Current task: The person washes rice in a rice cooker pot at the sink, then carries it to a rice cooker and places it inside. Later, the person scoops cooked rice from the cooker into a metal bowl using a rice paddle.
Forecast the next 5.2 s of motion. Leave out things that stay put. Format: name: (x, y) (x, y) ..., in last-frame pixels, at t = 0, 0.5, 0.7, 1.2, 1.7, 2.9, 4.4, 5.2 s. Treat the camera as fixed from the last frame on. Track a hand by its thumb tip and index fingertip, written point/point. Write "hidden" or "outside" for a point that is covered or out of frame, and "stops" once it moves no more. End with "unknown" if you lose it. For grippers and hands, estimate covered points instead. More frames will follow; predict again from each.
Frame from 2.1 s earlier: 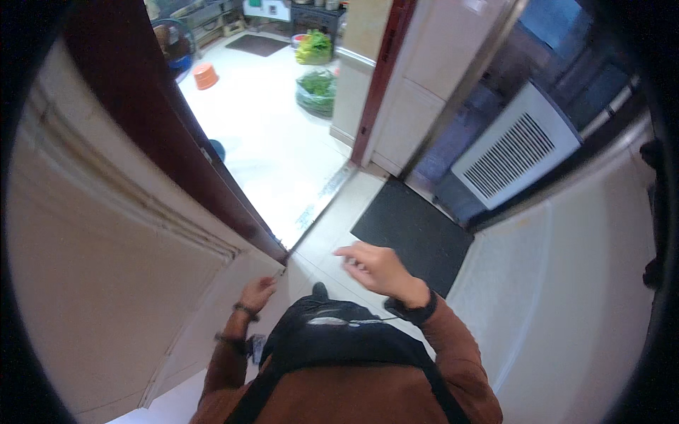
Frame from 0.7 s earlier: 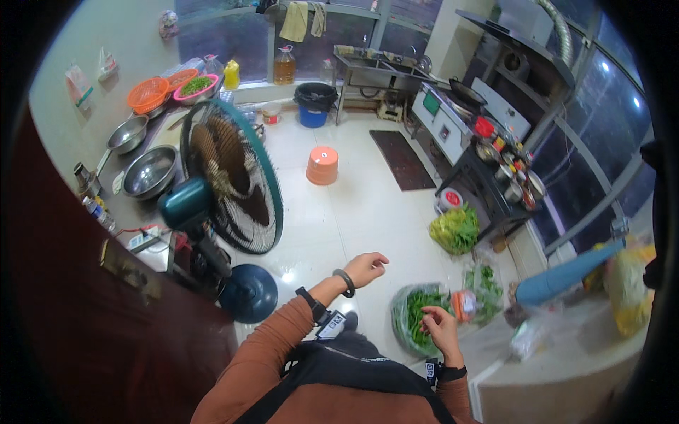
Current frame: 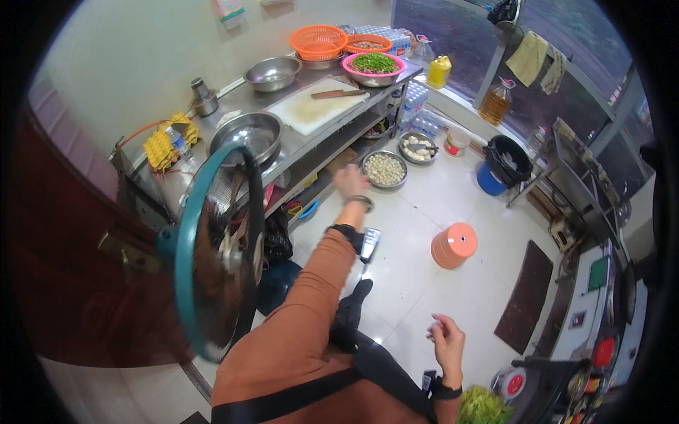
large stainless steel bowl: (245, 139) (250, 138) (262, 131) (479, 156) (589, 179) (616, 197) (608, 194) (612, 207)
chrome faucet handle: hidden hidden hidden hidden (619, 167) (609, 176) (602, 179) (604, 180)
left hand: (349, 165)/(350, 169) (259, 167)/(255, 172) (259, 169)/(260, 176) (450, 183)/(449, 184) (559, 179)/(558, 180) (602, 184)/(601, 183) (600, 180)/(598, 178) (601, 189)/(598, 189)
right hand: (437, 329)/(436, 320) (490, 287)/(488, 291) (494, 284)/(491, 283) (548, 282)/(547, 279) (592, 210)/(588, 211) (617, 218)/(616, 220) (611, 218)/(610, 219) (614, 227)/(613, 228)

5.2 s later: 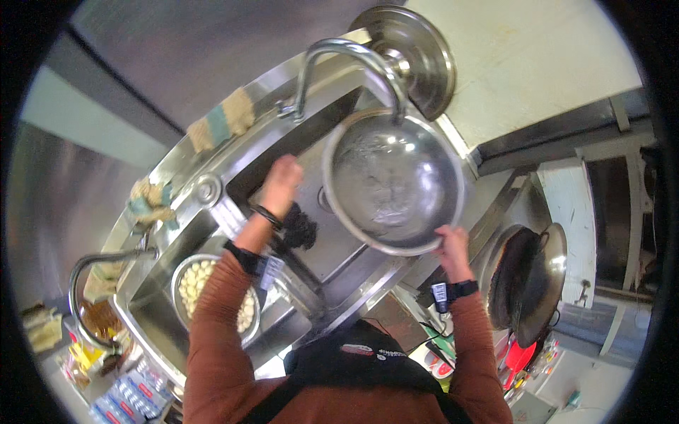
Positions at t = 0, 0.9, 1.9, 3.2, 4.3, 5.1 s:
large stainless steel bowl: (394, 181) (441, 216) hidden outside outside outside
left hand: (305, 171)/(296, 159) (424, 269)/(429, 272) (295, 420)/(289, 412) outside outside outside
right hand: (440, 227)/(440, 226) (501, 229)/(514, 209) outside/(235, 411) outside outside outside

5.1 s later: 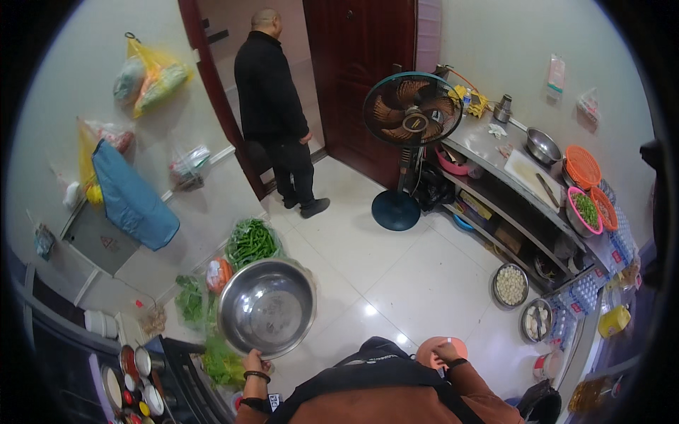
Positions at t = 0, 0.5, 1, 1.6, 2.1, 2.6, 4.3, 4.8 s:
large stainless steel bowl: (266, 308) (284, 226) (263, 185) (270, 122) (259, 112) (291, 87) (300, 143) (316, 97)
left hand: (259, 350)/(258, 354) (270, 258)/(268, 262) (256, 204)/(255, 208) (258, 132)/(256, 136) (251, 119)/(251, 120) (277, 90)/(276, 93) (290, 95)/(293, 97) (297, 86)/(298, 89)
right hand: (431, 348)/(432, 350) (414, 266)/(413, 270) (372, 205)/(373, 206) (341, 147)/(341, 150) (322, 117)/(322, 119) (314, 117)/(313, 119) (278, 148)/(278, 151) (313, 104)/(312, 104)

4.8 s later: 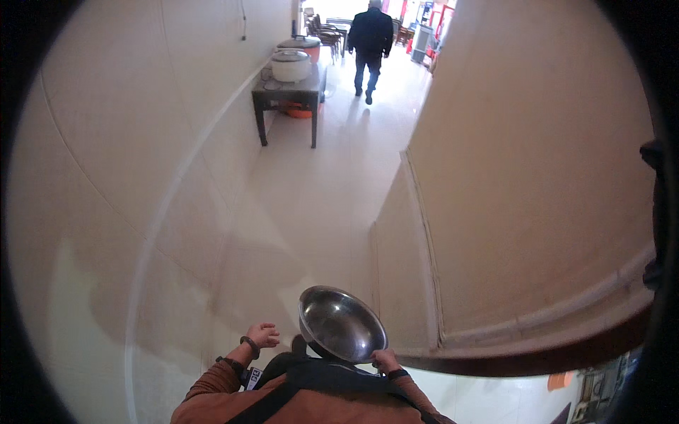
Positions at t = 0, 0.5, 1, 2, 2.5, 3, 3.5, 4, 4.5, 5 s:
large stainless steel bowl: (342, 324) (381, 250) (341, 140) (358, 72) (334, 75) (326, 91) (334, 89) (347, 92) (355, 110) (347, 102)
large metal lid with black handle: (299, 41) (299, 41) (299, 41) (299, 41) (299, 41) (299, 41) (307, 45) (308, 32) (296, 47) (293, 54)
small white rice cooker: (290, 66) (290, 66) (290, 66) (290, 66) (300, 54) (311, 45) stops
left hand: (275, 329)/(274, 325) (328, 262)/(324, 262) (304, 172)/(301, 173) (319, 73)/(321, 81) (311, 77)/(312, 80) (326, 90)/(324, 96) (348, 85)/(347, 89) (370, 87)/(371, 90) (382, 100)/(381, 105) (372, 92)/(371, 96)
right hand: (371, 355)/(372, 357) (428, 288)/(431, 280) (380, 145)/(381, 157) (380, 77)/(379, 78) (351, 75)/(351, 77) (335, 56)/(332, 58) (306, 40)/(301, 41) (310, 26)/(302, 26) (298, 38)/(289, 38) (294, 45)/(285, 44)

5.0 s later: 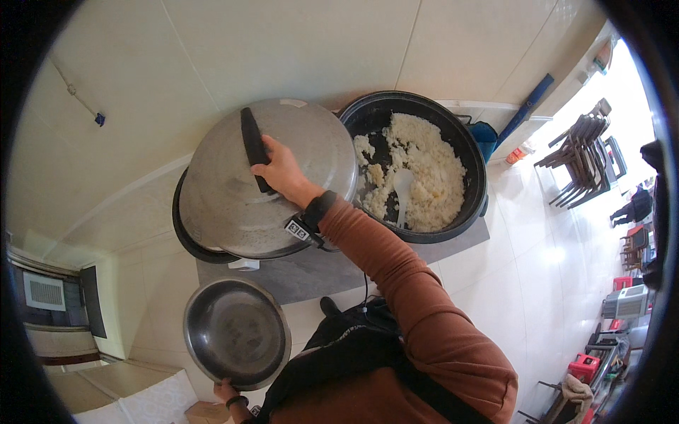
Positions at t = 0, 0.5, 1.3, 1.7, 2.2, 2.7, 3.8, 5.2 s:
large stainless steel bowl: (237, 333) (240, 334) (273, 319) (312, 298) (314, 282) (311, 282) (320, 277) (320, 277)
white plastic rice paddle: (403, 189) (403, 189) (397, 183) (398, 183) (396, 179) (426, 148) (426, 128) (426, 156)
left hand: (228, 378)/(223, 374) (230, 379)/(225, 377) (254, 362)/(251, 359) (294, 343)/(289, 340) (302, 328)/(294, 325) (291, 325)/(284, 322) (386, 241)/(344, 236) (379, 240)/(343, 237)
right hand: (257, 168)/(265, 138) (249, 172)/(259, 141) (379, 201)/(388, 196) (390, 214)/(394, 209) (400, 209)/(401, 205) (448, 143)/(454, 148) (433, 128)/(433, 129) (445, 149)/(445, 149)

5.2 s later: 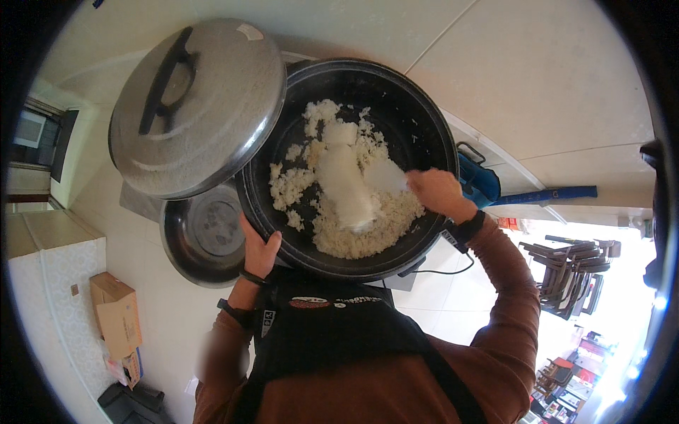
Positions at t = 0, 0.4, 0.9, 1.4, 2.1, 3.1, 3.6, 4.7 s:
white plastic rice paddle: (390, 177) (420, 168) (419, 171) (419, 181) (416, 193) (399, 204) (394, 203) (407, 188)
cooked white rice: (352, 194) (352, 194) (350, 192) (348, 190) (346, 190) (339, 191) stops
left hand: (275, 234)/(246, 208) (274, 233)/(245, 209) (271, 237)/(240, 214) (271, 241)/(239, 220) (270, 234)/(239, 214) (268, 231)/(239, 209) (258, 232)/(236, 217) (203, 294)/(194, 288)
right hand: (420, 183)/(421, 182) (426, 162)/(428, 165) (427, 165)/(428, 164) (428, 180)/(429, 179) (419, 195)/(414, 194) (401, 207)/(400, 204) (399, 208)/(398, 204) (415, 187)/(415, 183)

